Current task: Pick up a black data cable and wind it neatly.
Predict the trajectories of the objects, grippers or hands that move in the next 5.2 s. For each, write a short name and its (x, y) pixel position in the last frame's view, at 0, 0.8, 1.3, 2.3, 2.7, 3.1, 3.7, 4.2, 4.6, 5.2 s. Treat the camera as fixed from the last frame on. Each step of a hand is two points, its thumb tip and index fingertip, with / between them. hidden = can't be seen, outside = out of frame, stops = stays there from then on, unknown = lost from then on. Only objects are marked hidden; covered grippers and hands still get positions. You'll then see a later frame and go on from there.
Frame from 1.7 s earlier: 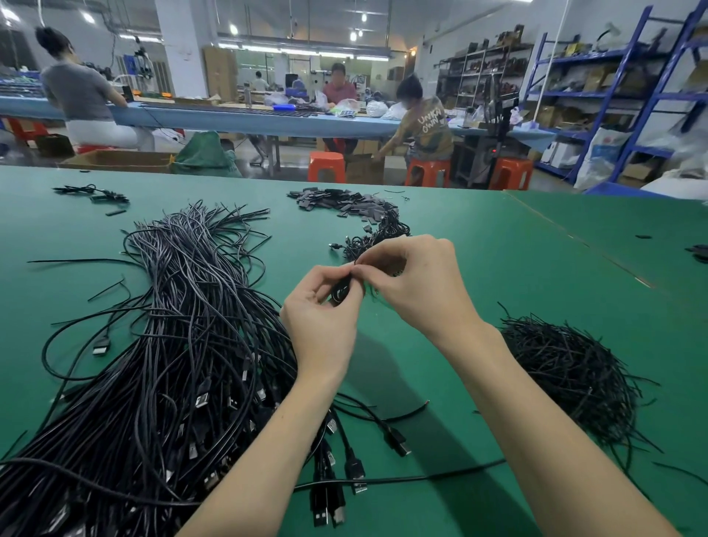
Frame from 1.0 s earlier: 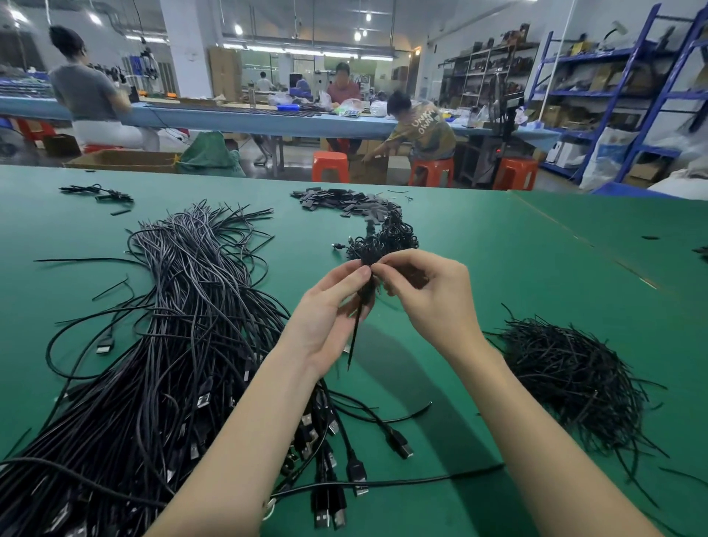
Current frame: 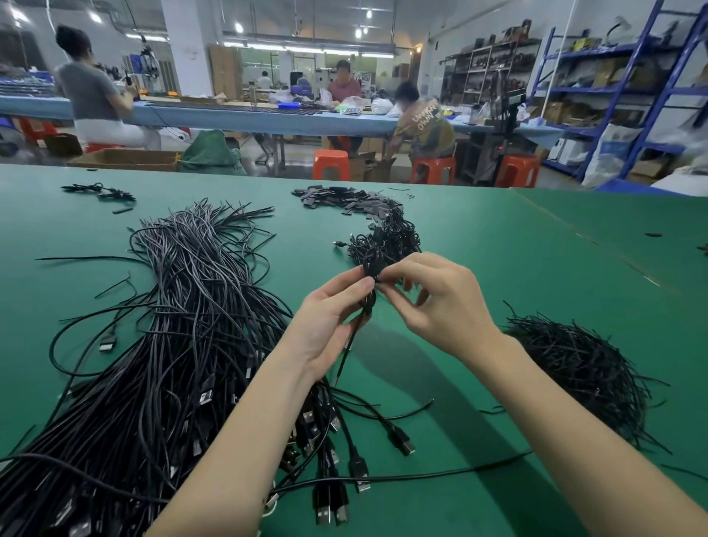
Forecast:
black twist tie: (376, 281) (376, 284) (380, 283) (375, 282) (377, 282) (374, 282) (374, 282) (375, 279) (377, 279) (362, 286)
left hand: (374, 287)/(378, 271) (371, 285)/(371, 271) (371, 283)/(373, 269) (374, 284)/(375, 273) (372, 283)/(373, 266) (368, 281)/(370, 268) (369, 280)/(373, 264) (368, 277)/(368, 265) (373, 281)/(374, 266) (359, 277)/(357, 271)
right hand: (382, 280)/(381, 279) (380, 287)/(379, 281) (393, 284)/(385, 263) (382, 290)/(375, 281) (379, 278)/(380, 287) (385, 288)/(375, 279) (374, 282)/(376, 289) (385, 287)/(380, 272) (384, 282)/(383, 286) (360, 288)/(377, 276)

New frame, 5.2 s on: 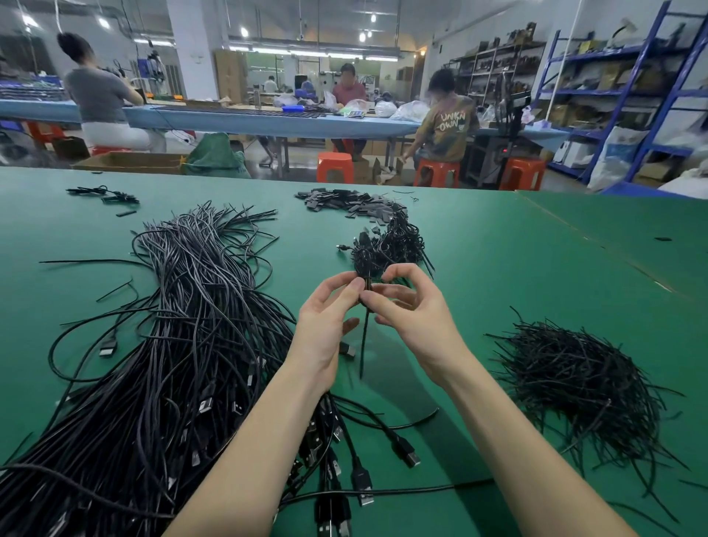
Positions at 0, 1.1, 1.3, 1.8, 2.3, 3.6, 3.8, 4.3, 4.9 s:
black USB data cable: (366, 281) (396, 232) hidden hidden hidden hidden hidden hidden hidden
black USB data cable: hidden (343, 353) (343, 353) (356, 314) (369, 270) (397, 316) (412, 328) (397, 339) (375, 299)
left hand: (362, 282)/(360, 276) (344, 298)/(345, 299) (344, 298)/(347, 300) (332, 273)/(336, 296) (345, 272)/(354, 282) (330, 256)/(348, 263) (335, 261)/(354, 268) (351, 251)/(374, 263) (352, 260)/(390, 262)
right hand: (363, 294)/(381, 281) (395, 239)/(395, 228) (385, 247)/(381, 245) (336, 347)/(342, 347) (393, 252)/(386, 265) (405, 295)/(391, 310) (404, 326)/(392, 336) (414, 357)/(412, 358) (393, 322)/(389, 330)

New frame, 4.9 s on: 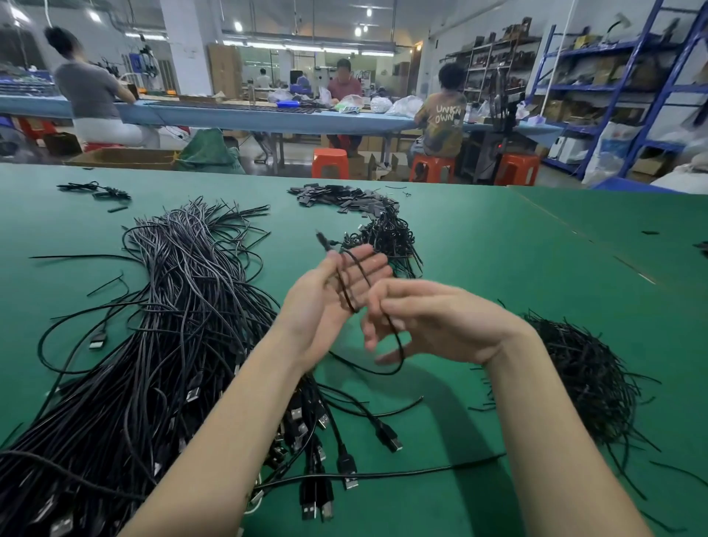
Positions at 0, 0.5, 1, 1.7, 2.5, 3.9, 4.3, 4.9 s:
black USB data cable: (360, 290) (338, 283) (370, 304) (353, 300) (349, 294) (360, 281) (389, 285) (343, 288)
left hand: (337, 252)/(374, 254) (311, 237)/(341, 222) (365, 269)/(391, 286) (354, 263)/(384, 283) (344, 263)/(363, 294) (359, 292)/(368, 290) (383, 287)/(385, 289) (339, 277)/(335, 279)
right hand: (375, 312)/(371, 319) (406, 340)/(375, 329) (386, 272)/(376, 266) (410, 287)/(414, 278) (361, 298)/(355, 298) (358, 266)/(362, 262) (383, 271)/(389, 290) (357, 405)/(351, 393)

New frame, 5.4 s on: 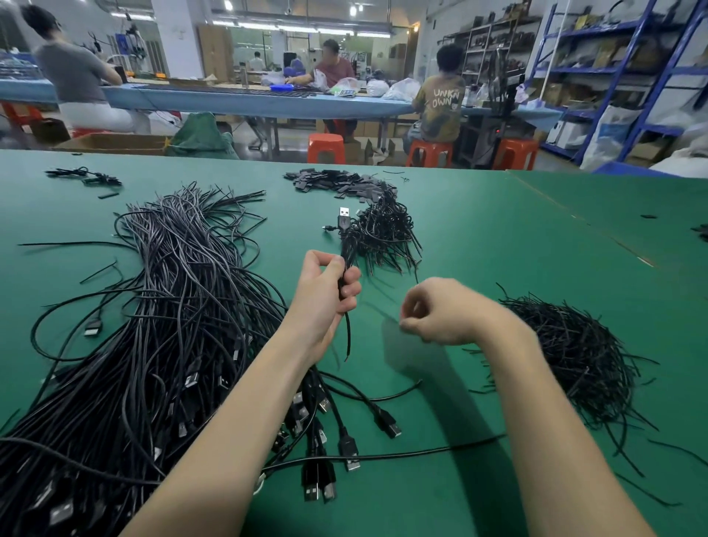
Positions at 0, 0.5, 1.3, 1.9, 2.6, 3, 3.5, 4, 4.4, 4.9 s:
black USB data cable: (344, 275) (362, 270) (369, 267) (414, 275) (349, 281) (346, 277) (356, 267) (353, 266) (357, 272) (357, 270)
black twist tie: (400, 322) (371, 272) (382, 266) (393, 271) (363, 263) (360, 255) (362, 250) (364, 257) (366, 264) (368, 262)
left hand: (339, 263)/(335, 265) (355, 262)/(353, 269) (362, 251)/(360, 268) (405, 284)/(393, 288) (366, 275)/(367, 273) (362, 268)/(363, 260) (357, 256)/(360, 245) (356, 259)/(354, 239) (360, 264)/(358, 245) (360, 266)/(356, 247)
right hand: (401, 322)/(406, 330) (379, 272)/(359, 250) (382, 273)/(386, 257) (394, 270)/(399, 243) (372, 271)/(365, 269) (363, 253)/(360, 255) (368, 250)/(372, 252) (393, 250)/(389, 243) (370, 259)/(373, 258) (388, 256)/(386, 247)

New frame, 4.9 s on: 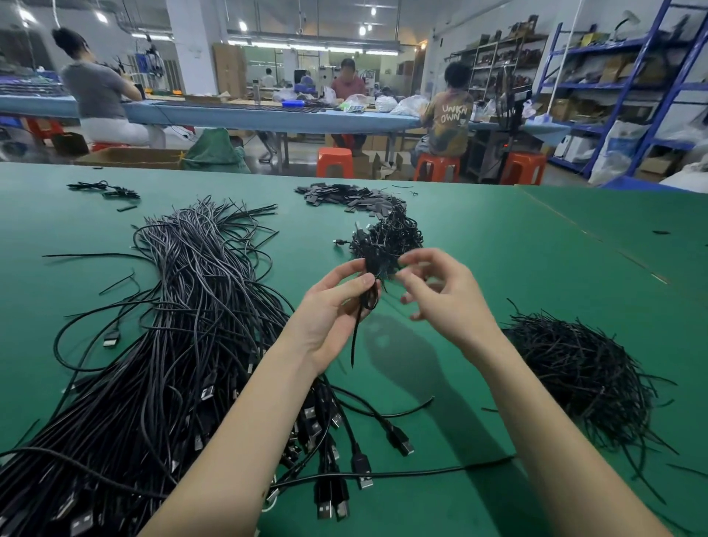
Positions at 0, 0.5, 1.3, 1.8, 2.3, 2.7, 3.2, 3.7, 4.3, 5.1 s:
black USB data cable: (371, 286) (372, 286) (372, 285) (368, 288) (369, 288) (372, 291) (367, 288) (371, 293) (378, 287) (355, 225)
left hand: (374, 282)/(370, 263) (374, 281)/(369, 260) (371, 282)/(369, 260) (370, 284)/(366, 263) (371, 284)/(367, 266) (374, 289)/(370, 269) (369, 285)/(365, 267) (374, 291)/(370, 272) (380, 294)/(373, 273) (335, 290)/(340, 295)
right hand: (401, 272)/(399, 263) (383, 275)/(383, 283) (385, 282)/(379, 286) (382, 282)/(383, 287) (389, 299)/(387, 284) (388, 288)/(388, 298) (397, 295)/(384, 280) (389, 290)/(388, 289) (386, 288)/(386, 296) (367, 230)/(358, 234)

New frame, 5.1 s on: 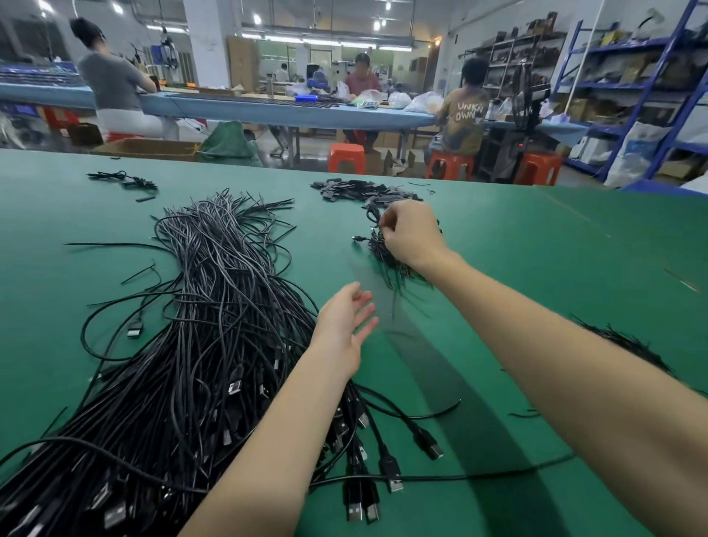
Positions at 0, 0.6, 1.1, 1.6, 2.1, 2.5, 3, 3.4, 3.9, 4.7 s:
black USB data cable: (378, 221) (381, 243) hidden hidden hidden hidden hidden hidden hidden hidden
black USB data cable: (413, 426) (413, 426) (408, 422) (424, 311) (448, 318) (429, 330) (457, 335) (445, 331) (434, 323) (419, 313)
left hand: (358, 287)/(364, 293) (363, 291)/(369, 295) (389, 296)/(379, 301) (424, 318)/(408, 336) (451, 288)/(463, 289) (392, 274)/(406, 278) (350, 264)/(362, 269) (372, 244)/(386, 250) (421, 266)/(455, 271) (431, 282)/(451, 309)
right hand: (391, 227)/(381, 231) (383, 258)/(387, 239) (385, 406)/(394, 397) (437, 302)/(442, 303) (452, 262)/(472, 211) (430, 329)/(420, 330) (500, 361)/(485, 376) (470, 351)/(467, 368) (456, 282)/(449, 279) (493, 295)/(498, 279)

